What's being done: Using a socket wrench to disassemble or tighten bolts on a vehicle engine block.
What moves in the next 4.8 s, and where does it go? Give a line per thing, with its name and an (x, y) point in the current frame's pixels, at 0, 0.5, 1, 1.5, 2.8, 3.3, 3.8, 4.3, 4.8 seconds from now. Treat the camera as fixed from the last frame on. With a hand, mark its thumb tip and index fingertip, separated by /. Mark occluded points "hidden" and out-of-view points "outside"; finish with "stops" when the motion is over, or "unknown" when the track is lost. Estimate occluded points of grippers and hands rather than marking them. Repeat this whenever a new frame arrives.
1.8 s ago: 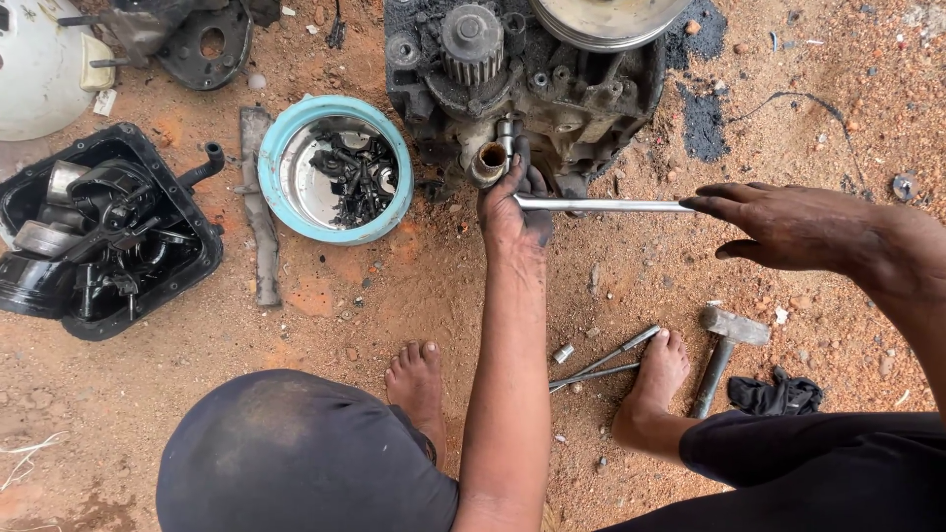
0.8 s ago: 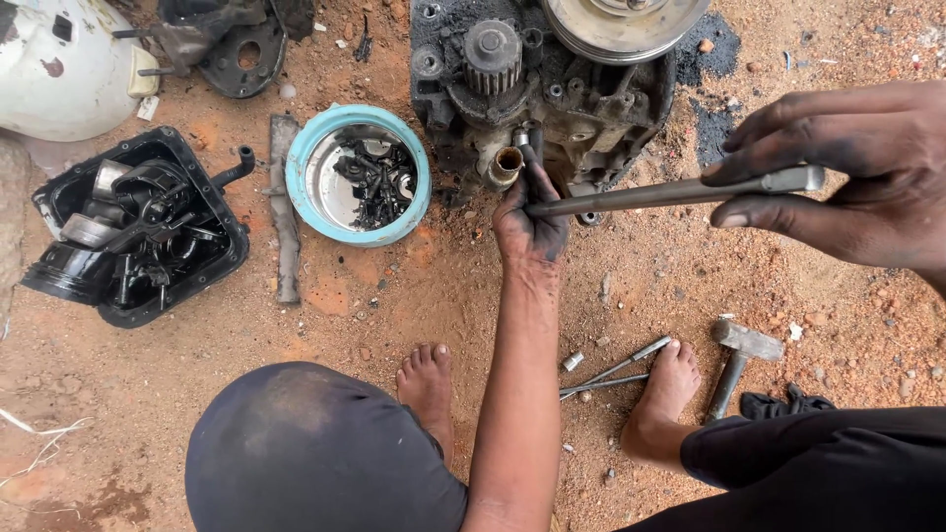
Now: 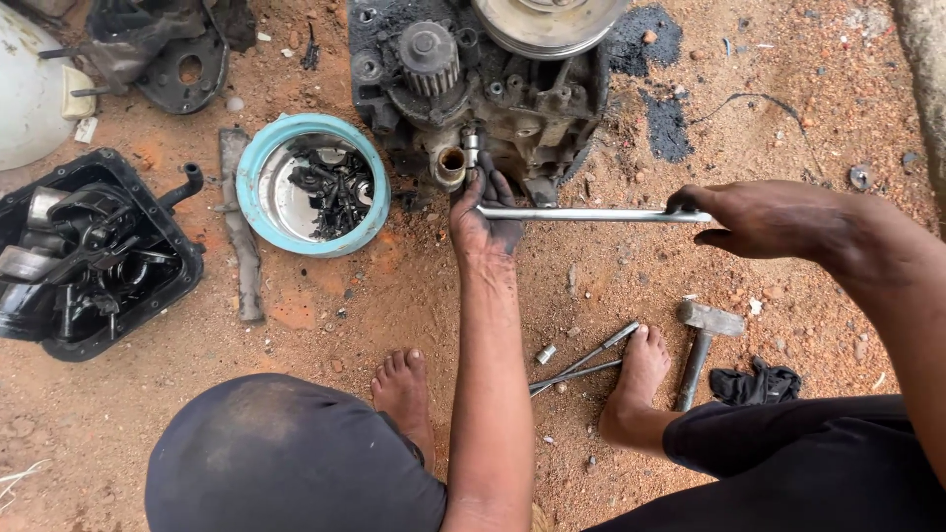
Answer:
long L-shaped steel socket wrench: (584, 214) (573, 213) (603, 208) (626, 166) (572, 210) (552, 205) (582, 196) (591, 186) (600, 182)
left hand: (475, 175)/(474, 157) (480, 174)/(472, 157) (466, 169)/(475, 146) (468, 165)/(474, 141) (470, 169)/(464, 152) (483, 166)/(474, 157) (459, 161)/(468, 149) (462, 169)/(469, 142) (465, 170)/(467, 134)
right hand: (696, 237)/(676, 221) (685, 256)/(648, 201) (725, 225)/(700, 202) (724, 166)/(718, 126) (668, 239)/(643, 207) (666, 238)/(636, 197) (683, 215)/(661, 188) (708, 192)/(685, 161) (693, 200)/(670, 158)

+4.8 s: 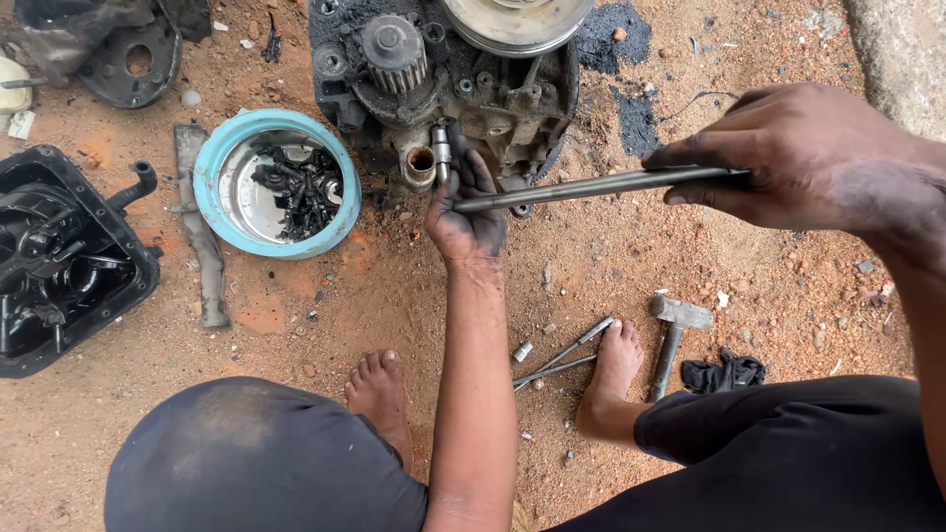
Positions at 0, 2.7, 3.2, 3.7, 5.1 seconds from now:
long L-shaped steel socket wrench: (591, 186) (619, 200) (621, 181) (645, 184) (619, 186)
left hand: (451, 173)/(452, 135) (503, 181)/(488, 145) (489, 177)/(490, 138) (501, 188)/(487, 141) (466, 177)/(462, 140)
right hand: (688, 206)/(664, 163) (730, 207)/(717, 182) unknown

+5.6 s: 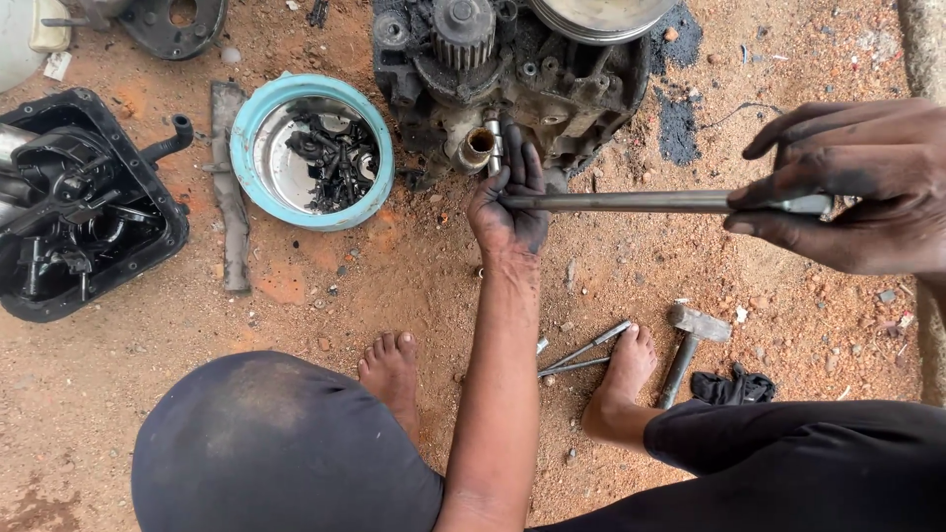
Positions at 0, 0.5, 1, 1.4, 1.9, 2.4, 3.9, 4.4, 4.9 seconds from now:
long L-shaped steel socket wrench: (658, 201) (635, 199) (614, 203) (669, 174) (669, 194) (620, 213) (624, 191) (610, 186) (625, 189)
left hand: (505, 171)/(507, 129) (512, 167)/(508, 137) (509, 162)/(517, 151) (509, 159)/(519, 134) (508, 166)/(525, 144) (499, 165)/(499, 148) (491, 164)/(501, 130) (495, 166)/(503, 139) (497, 160)/(503, 143)
right hand: (737, 224)/(742, 195) (765, 216)/(754, 194) (720, 234)/(695, 187) (767, 197)/(752, 174) (779, 215)/(776, 190) (738, 235)/(719, 216) (689, 221)/(662, 157) (663, 218)/(643, 171) (742, 202)/(727, 184)

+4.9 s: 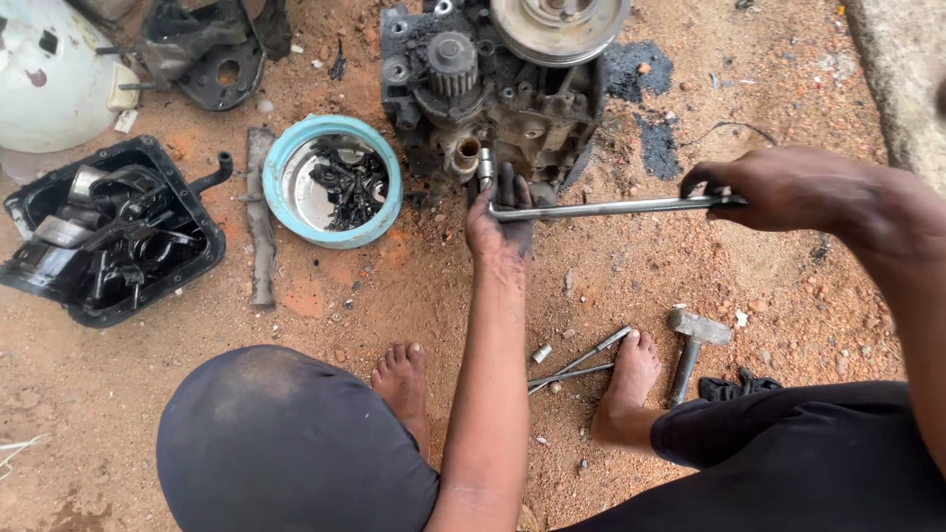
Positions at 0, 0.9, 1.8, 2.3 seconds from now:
long L-shaped steel socket wrench: (609, 207) (558, 224) (581, 215) (573, 197)
left hand: (490, 190)/(496, 175) (474, 189)/(466, 175) (457, 187)/(466, 169) (461, 190)/(474, 170)
right hand: (717, 210)/(702, 196) (655, 261)/(623, 221) (680, 231)/(676, 218) (638, 215)/(620, 175)

